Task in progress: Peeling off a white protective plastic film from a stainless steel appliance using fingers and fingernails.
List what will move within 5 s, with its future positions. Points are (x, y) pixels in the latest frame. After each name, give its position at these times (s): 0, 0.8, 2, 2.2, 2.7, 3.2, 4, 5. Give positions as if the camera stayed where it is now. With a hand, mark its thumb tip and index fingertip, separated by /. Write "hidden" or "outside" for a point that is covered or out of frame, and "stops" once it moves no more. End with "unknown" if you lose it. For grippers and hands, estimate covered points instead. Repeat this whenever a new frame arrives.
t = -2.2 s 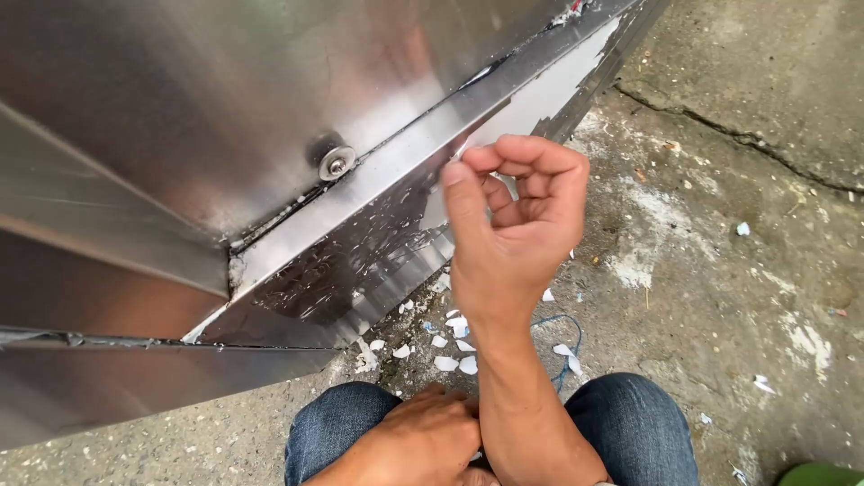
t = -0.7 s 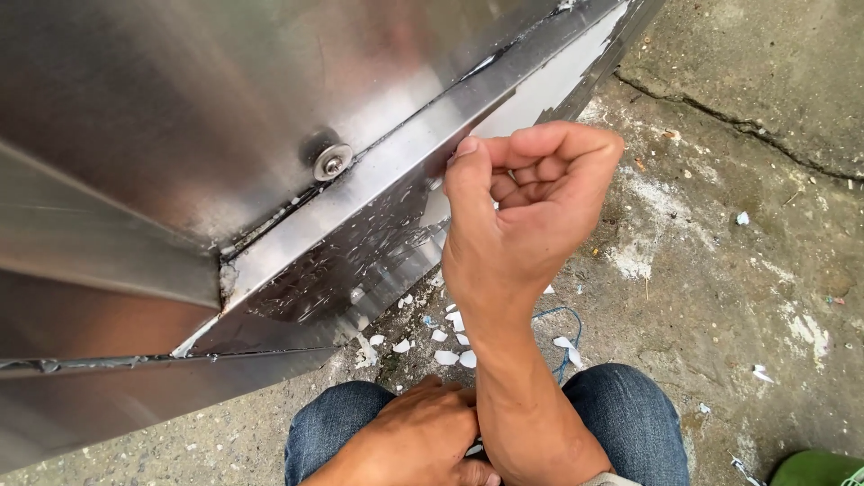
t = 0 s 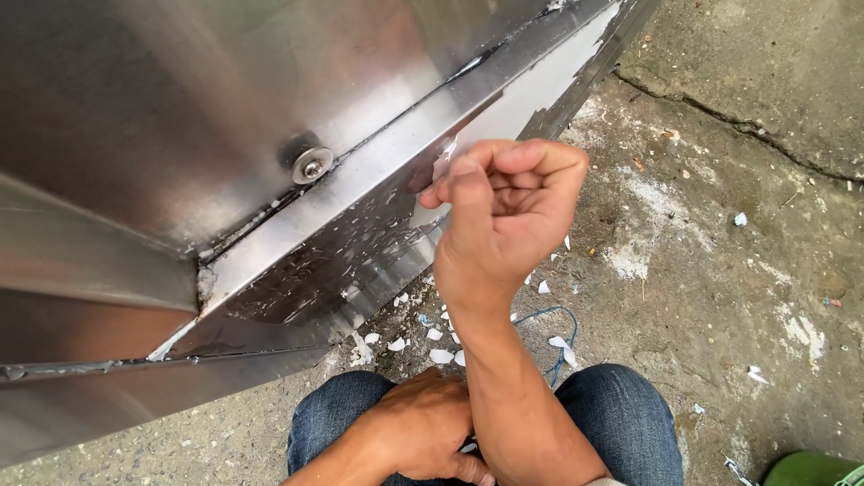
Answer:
white protective plastic film: (506, 115) (508, 112) (489, 123) (489, 123) (489, 95) (489, 87) (484, 95) (480, 91)
left hand: (477, 482)/(489, 427) (475, 469)/(484, 425) (476, 476)/(478, 421) (474, 470)/(483, 415) (471, 472)/(465, 420) (471, 453)/(466, 447) (462, 458)/(463, 450) (479, 442)/(465, 432)
right hand: (466, 160)/(510, 159) (455, 155)/(457, 164) (515, 157)/(537, 145) (520, 170)/(489, 157) (453, 119)/(467, 132) (472, 106)/(487, 123) (475, 103)/(476, 120) (469, 110)/(478, 129)

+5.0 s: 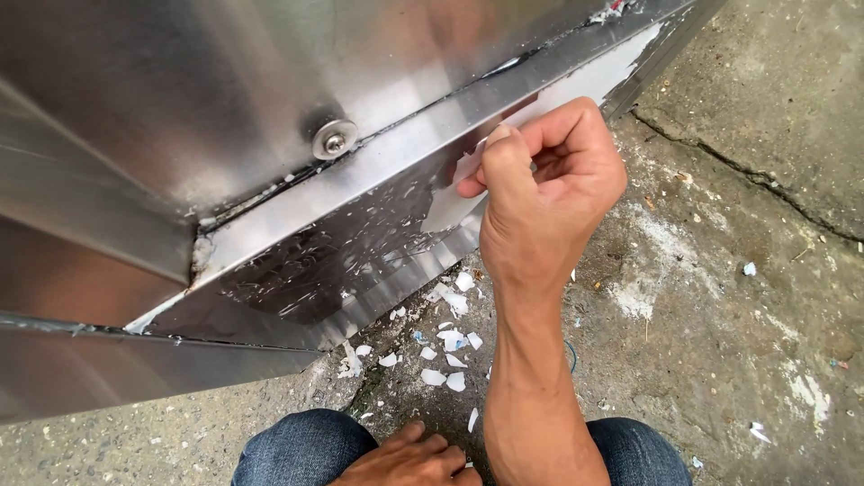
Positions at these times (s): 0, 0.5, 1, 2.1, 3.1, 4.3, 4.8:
left hand: (466, 485)/(450, 473) outside/(458, 485) outside/(452, 482) outside/(477, 470) outside/(474, 477) outside/(478, 472) outside/(480, 466)
right hand: (505, 135)/(514, 156) (495, 147)/(499, 158) (496, 143)/(499, 158) (492, 139)/(493, 147) (475, 141)/(471, 158) (483, 143)/(476, 161) (489, 147)/(476, 170)

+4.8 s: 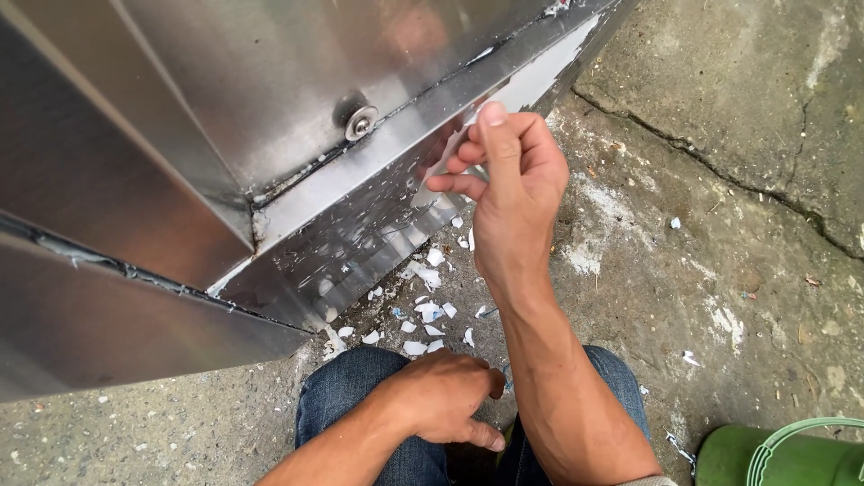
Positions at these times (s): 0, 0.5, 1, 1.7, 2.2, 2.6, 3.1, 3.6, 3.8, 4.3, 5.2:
white protective plastic film: (506, 96) (505, 106) (503, 111) (484, 121) (486, 97) (492, 92) (491, 84) (506, 88) (506, 89) (506, 81) (498, 84)
small curled white film scrap: hidden hidden (466, 138) (546, 134) hidden hidden hidden hidden hidden hidden hidden
left hand: (493, 449)/(486, 399) (493, 449)/(489, 402) (493, 443)/(483, 400) (488, 432)/(479, 388) (488, 438)/(490, 395) (473, 458)/(479, 417) (475, 463)/(472, 416) (475, 433)/(482, 422) (478, 454)/(482, 418) (472, 454)/(478, 420) (472, 462)/(474, 423)
right hand: (491, 118)/(478, 138) (484, 131)/(483, 142) (482, 143)/(483, 153) (533, 140)/(539, 119) (466, 124)/(463, 135) (473, 115)/(476, 125) (468, 101)/(469, 117) (494, 118)/(491, 122) (489, 112)/(486, 124) stops

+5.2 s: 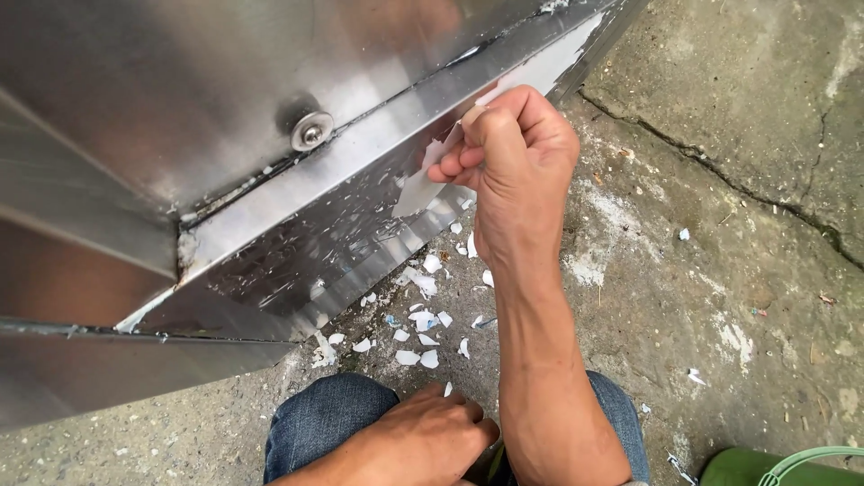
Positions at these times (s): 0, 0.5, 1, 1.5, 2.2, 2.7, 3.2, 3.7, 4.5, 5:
white protective plastic film: (497, 92) (485, 90) (492, 92) (492, 88) (498, 95) (550, 97) (483, 138) (480, 136) (483, 137) (475, 139)
thin white film scrap: hidden hidden hidden hidden hidden (518, 123) (556, 143) (557, 183) (544, 186) (538, 188)
left hand: outside/(468, 449) outside/(448, 459) outside/(458, 443) outside/(457, 444) outside/(464, 440) (478, 186)/(484, 178) (429, 171)/(450, 161) (402, 167)/(424, 163) (397, 173)/(427, 155) (384, 165)/(416, 166)
right hand: (483, 118)/(480, 131) (471, 117)/(475, 138) (485, 112)/(480, 129) (483, 104)/(482, 123) (488, 118)/(497, 139) (527, 145)/(526, 134) (563, 162)/(554, 163) (564, 168)/(553, 170) (559, 173)/(547, 177) (553, 173)/(542, 179)

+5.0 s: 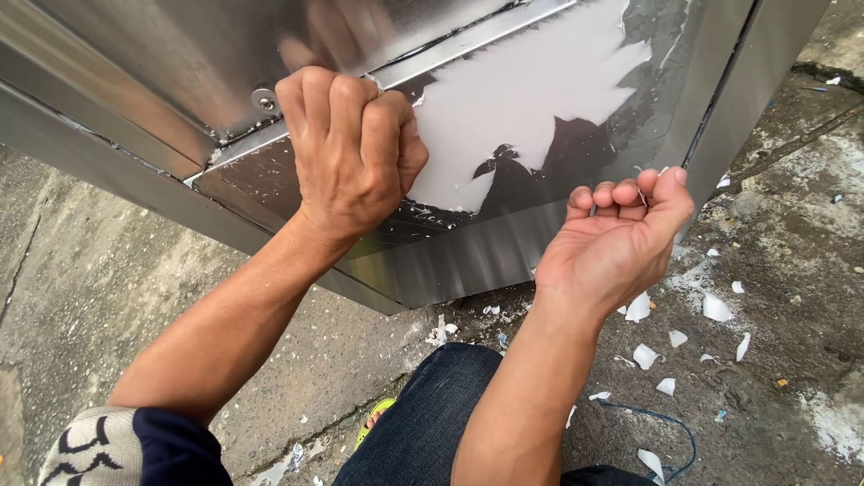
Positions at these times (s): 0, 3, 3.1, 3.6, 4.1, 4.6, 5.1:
white protective plastic film: (506, 94) (541, 61) (539, 52) (534, 54) (545, 43) (532, 55) (515, 34)
left hand: (392, 100)/(400, 101) (430, 459)/(446, 463) (426, 463)/(446, 467) (433, 460)/(447, 461) (432, 469)/(440, 457) (438, 459)/(456, 461) (371, 467)/(385, 461)
right hand: (677, 180)/(653, 184) (473, 65)/(443, 75) (469, 58)/(445, 72) (456, 51)/(440, 69) (461, 49)/(458, 59) (451, 57)/(442, 63) (432, 56)/(430, 68)

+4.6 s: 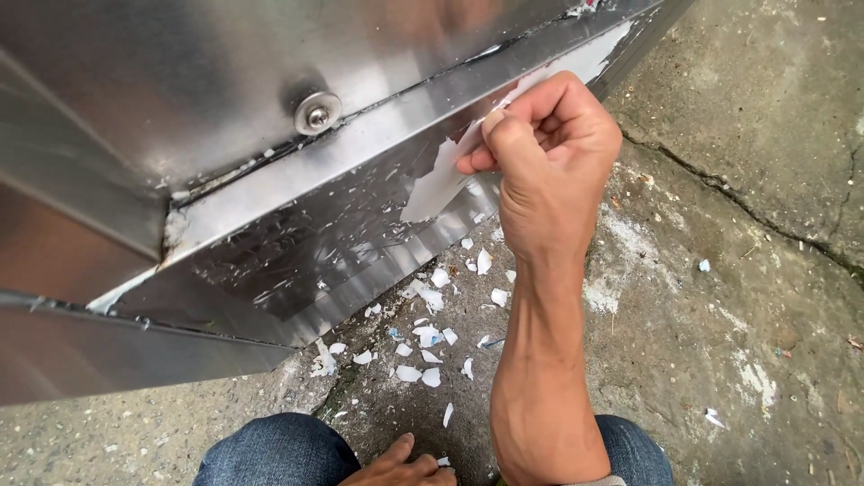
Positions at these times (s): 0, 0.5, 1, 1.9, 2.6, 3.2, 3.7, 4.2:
white protective plastic film: (502, 103) (500, 96) (508, 106) (516, 109) (561, 127) (569, 113) stops
left hand: outside/(443, 480) outside outside outside outside outside/(429, 470) outside/(434, 474) outside/(438, 457)
right hand: (496, 116)/(506, 125) (488, 116)/(492, 129) (490, 120)/(498, 135) (494, 125)/(508, 150) (517, 150)/(526, 147) (533, 152)/(532, 158) (529, 152)/(530, 157) (535, 130)/(531, 143)

